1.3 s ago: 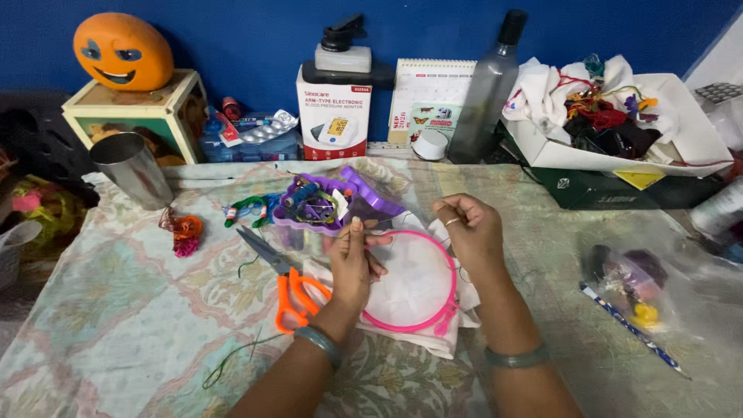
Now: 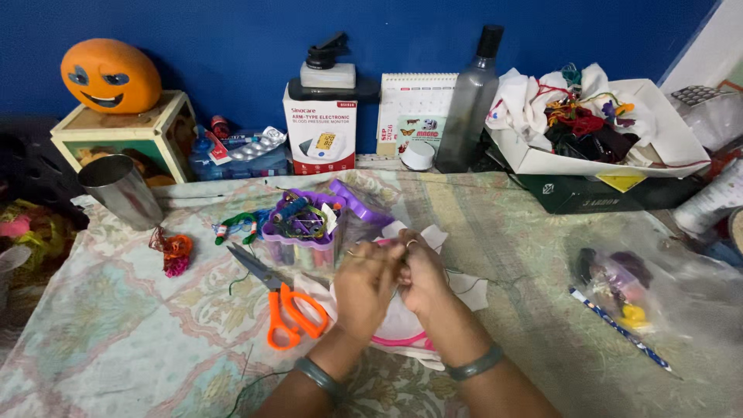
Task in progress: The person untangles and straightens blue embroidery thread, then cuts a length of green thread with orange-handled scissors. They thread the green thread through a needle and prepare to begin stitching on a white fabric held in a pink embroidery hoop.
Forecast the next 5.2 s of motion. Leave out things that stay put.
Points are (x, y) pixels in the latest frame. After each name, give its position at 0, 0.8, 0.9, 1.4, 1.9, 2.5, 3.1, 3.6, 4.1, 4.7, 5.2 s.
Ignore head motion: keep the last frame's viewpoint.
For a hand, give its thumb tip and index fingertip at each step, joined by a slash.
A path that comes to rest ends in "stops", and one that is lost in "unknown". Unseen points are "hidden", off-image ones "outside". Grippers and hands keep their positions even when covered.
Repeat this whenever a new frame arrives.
green embroidery thread: (392, 261) (393, 309) (362, 232) (306, 234) (300, 262) (311, 274) (306, 276) (307, 276) (316, 260) (317, 260) (317, 242)
left hand: (392, 256)/(393, 245) (278, 206)/(295, 218) (250, 200)/(270, 214) (82, 210)/(119, 219) (24, 276)/(58, 277) (109, 264)/(117, 304) (290, 279)/(290, 279) (299, 283)/(295, 276) (293, 259)/(293, 260) (299, 261)/(305, 257) (279, 230)/(279, 231)
right hand: (406, 239)/(403, 238) (455, 210)/(450, 207) (467, 213)/(465, 209) (503, 210)/(498, 211) (532, 225)/(535, 223) (493, 235)/(502, 229) (410, 237)/(410, 227) (317, 291)/(316, 285) (337, 272)/(341, 268) (329, 269)/(334, 262) (360, 250)/(359, 258)

